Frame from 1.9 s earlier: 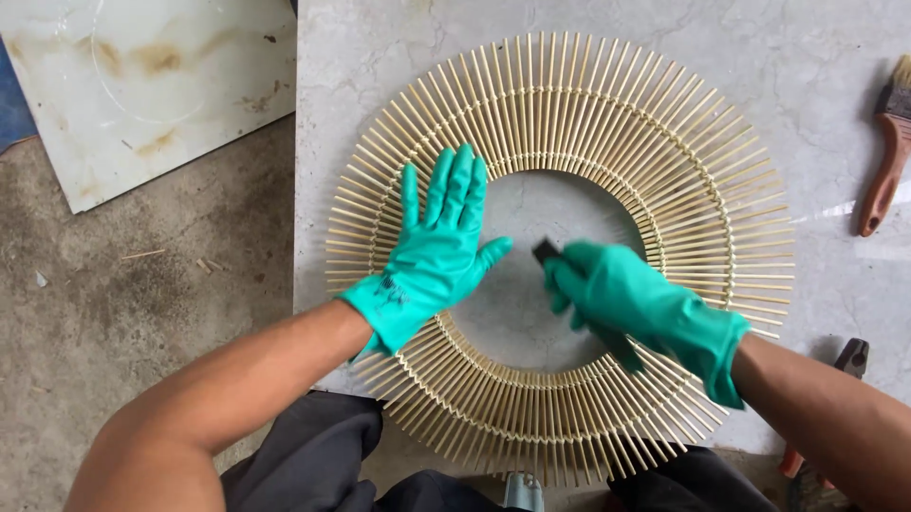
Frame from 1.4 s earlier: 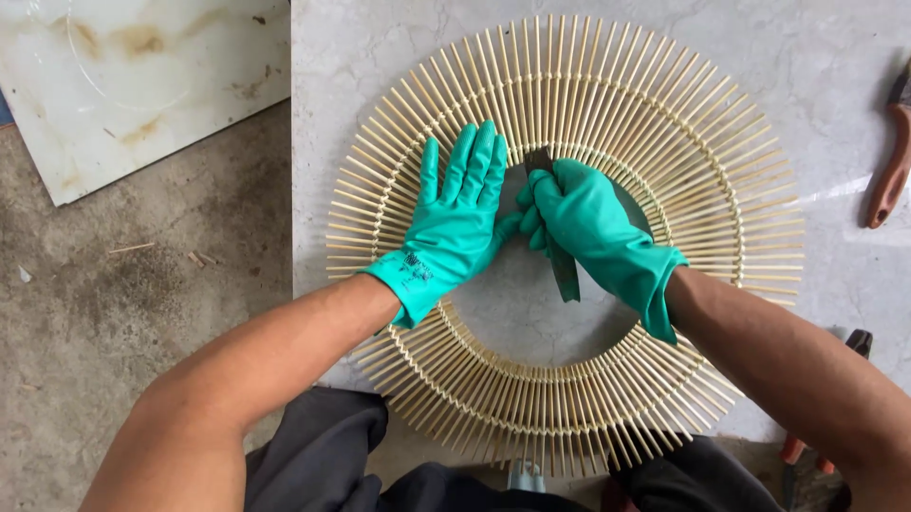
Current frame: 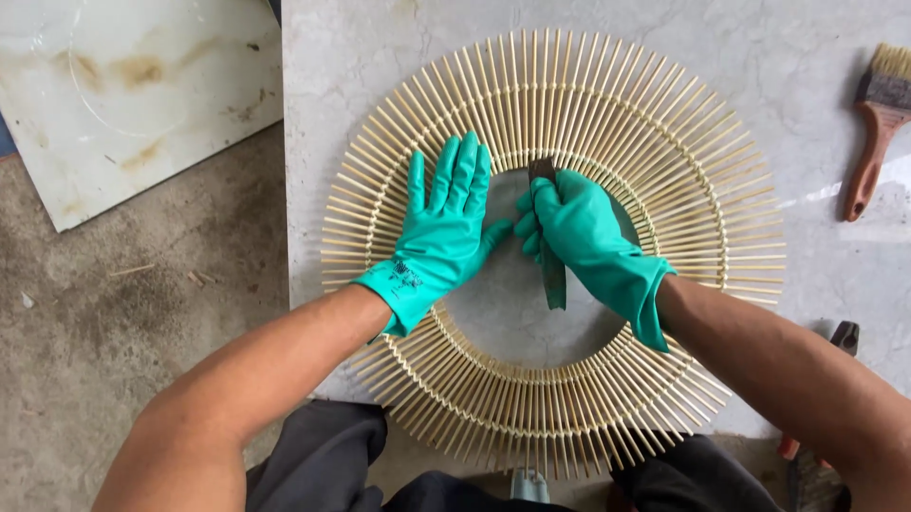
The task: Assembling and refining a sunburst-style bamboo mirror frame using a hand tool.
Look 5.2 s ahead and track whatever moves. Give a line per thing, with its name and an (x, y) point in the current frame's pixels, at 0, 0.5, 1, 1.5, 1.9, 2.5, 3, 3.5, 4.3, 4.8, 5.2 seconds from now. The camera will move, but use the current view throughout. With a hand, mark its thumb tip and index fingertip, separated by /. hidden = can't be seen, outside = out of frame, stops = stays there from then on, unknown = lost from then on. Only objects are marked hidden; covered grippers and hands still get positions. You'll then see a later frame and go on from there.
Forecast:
round bamboo sunburst frame: (547, 262) (547, 268) (555, 268) (551, 270) (557, 275) (561, 280) (558, 273) (555, 282) (560, 268) stops
flat dark metal blade tool: (549, 233) (552, 241) (614, 329) (540, 245) (539, 247) (546, 251) (540, 243) (557, 243) (547, 239) stops
left hand: (505, 230)/(480, 153) (503, 230)/(477, 151) (498, 250)/(465, 171) (502, 241)/(480, 165) (505, 239)/(482, 164) (505, 242)/(478, 163) (505, 239)/(479, 163) (506, 193)/(485, 130) (497, 220)/(476, 148) (498, 219)/(476, 145) (499, 209)/(477, 140)
right hand: (539, 186)/(529, 209) (542, 188)/(531, 212) (569, 310)/(583, 323) (521, 198)/(516, 221) (520, 200)/(514, 223) (523, 205)/(520, 226) (516, 198)/(515, 219) (545, 188)/(532, 211) (523, 198)/(521, 219) stops

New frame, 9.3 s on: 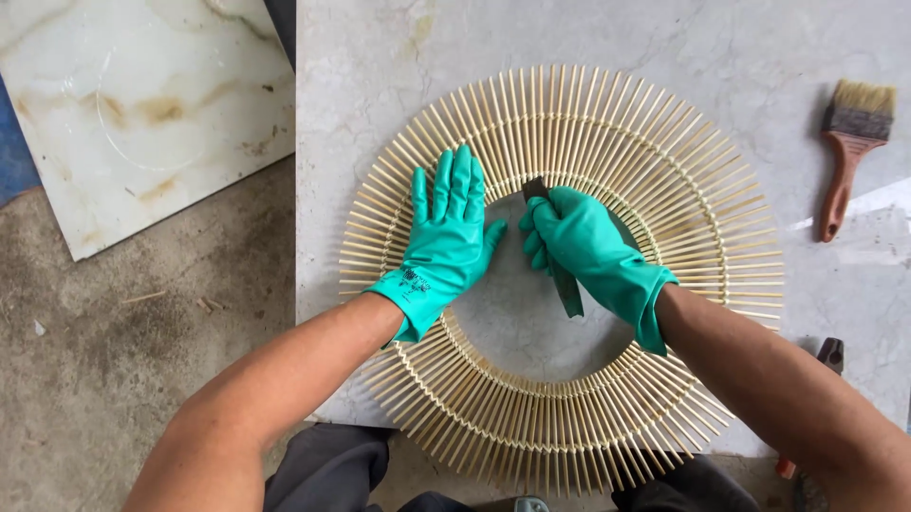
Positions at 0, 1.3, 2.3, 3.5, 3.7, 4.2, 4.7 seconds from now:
round bamboo sunburst frame: (555, 282) (542, 275) (542, 280) (546, 284) (539, 284) (535, 282) (535, 277)
flat dark metal blade tool: (554, 247) (540, 246) (550, 248) (554, 249) (552, 220) (533, 195) (567, 223)
right hand: (535, 203)/(528, 225) (522, 203)/(517, 226) (533, 200)/(526, 225) (534, 200)/(529, 225) (521, 174)/(523, 202) (502, 146)/(506, 180) (547, 172)/(538, 199)

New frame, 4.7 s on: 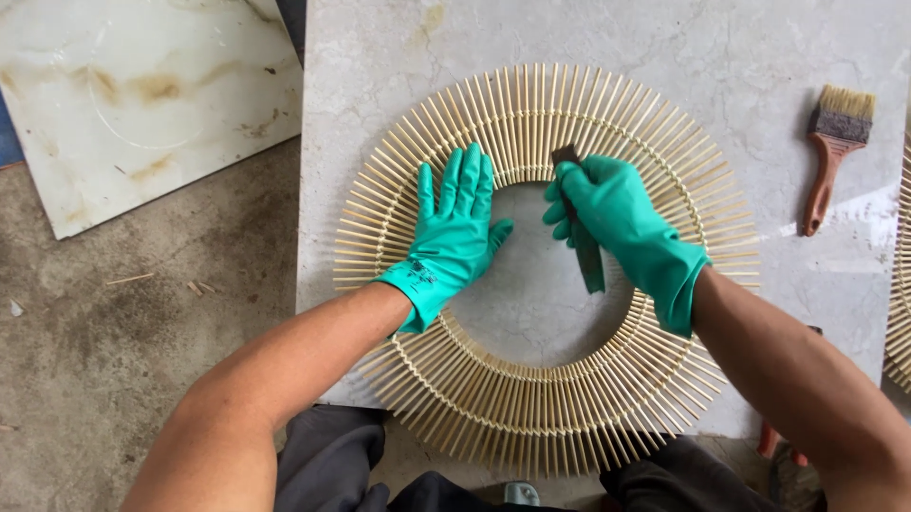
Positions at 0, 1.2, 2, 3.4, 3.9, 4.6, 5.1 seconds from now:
flat dark metal blade tool: (579, 220) (562, 253) (558, 249) (566, 190) (575, 242) (566, 246) (568, 247)
right hand: (562, 170)/(552, 197) (553, 204)/(539, 226) (547, 201)/(536, 223) (545, 140)/(543, 170) (569, 190)/(557, 215) (559, 195)/(547, 219) (559, 197)/(548, 221)

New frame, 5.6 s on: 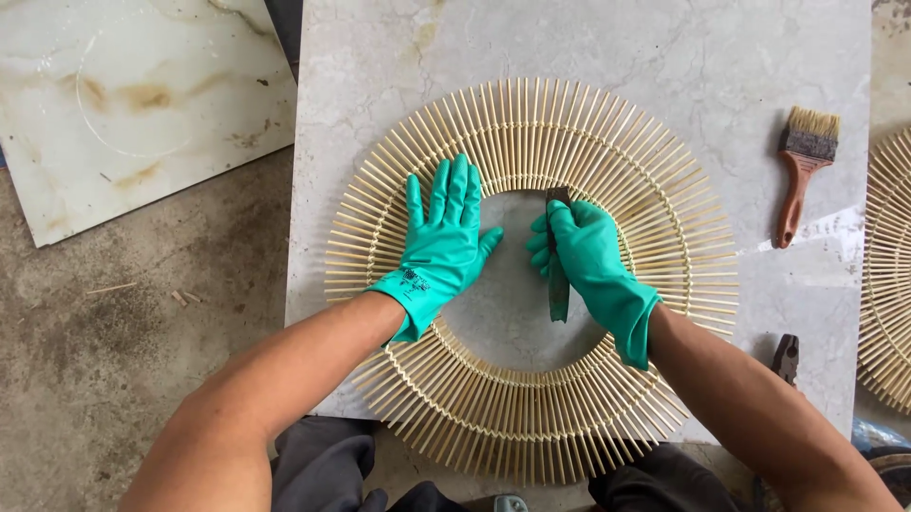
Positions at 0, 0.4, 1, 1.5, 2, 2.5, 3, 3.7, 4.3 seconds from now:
round bamboo sunburst frame: (528, 280) (534, 282) (546, 284) (552, 277) stops
flat dark metal blade tool: (558, 255) (560, 275) (789, 297) (681, 304) (580, 248) (574, 244) (589, 221) (580, 205) (594, 354)
left hand: (497, 230)/(470, 163) (500, 233)/(472, 166) (509, 404)/(518, 352) (541, 399)/(534, 348) (505, 304)/(497, 232) (507, 311)/(499, 237) (517, 263)/(511, 187) (523, 250)/(525, 176) (525, 247)/(525, 172)
right hand: (555, 202)/(541, 224) (539, 241)/(535, 256) (789, 273)/(800, 280) (672, 265)/(671, 261) (567, 206)/(567, 220) (563, 204)/(561, 218) (575, 175)/(576, 193) (562, 161)/(565, 180) (581, 337)/(580, 329)

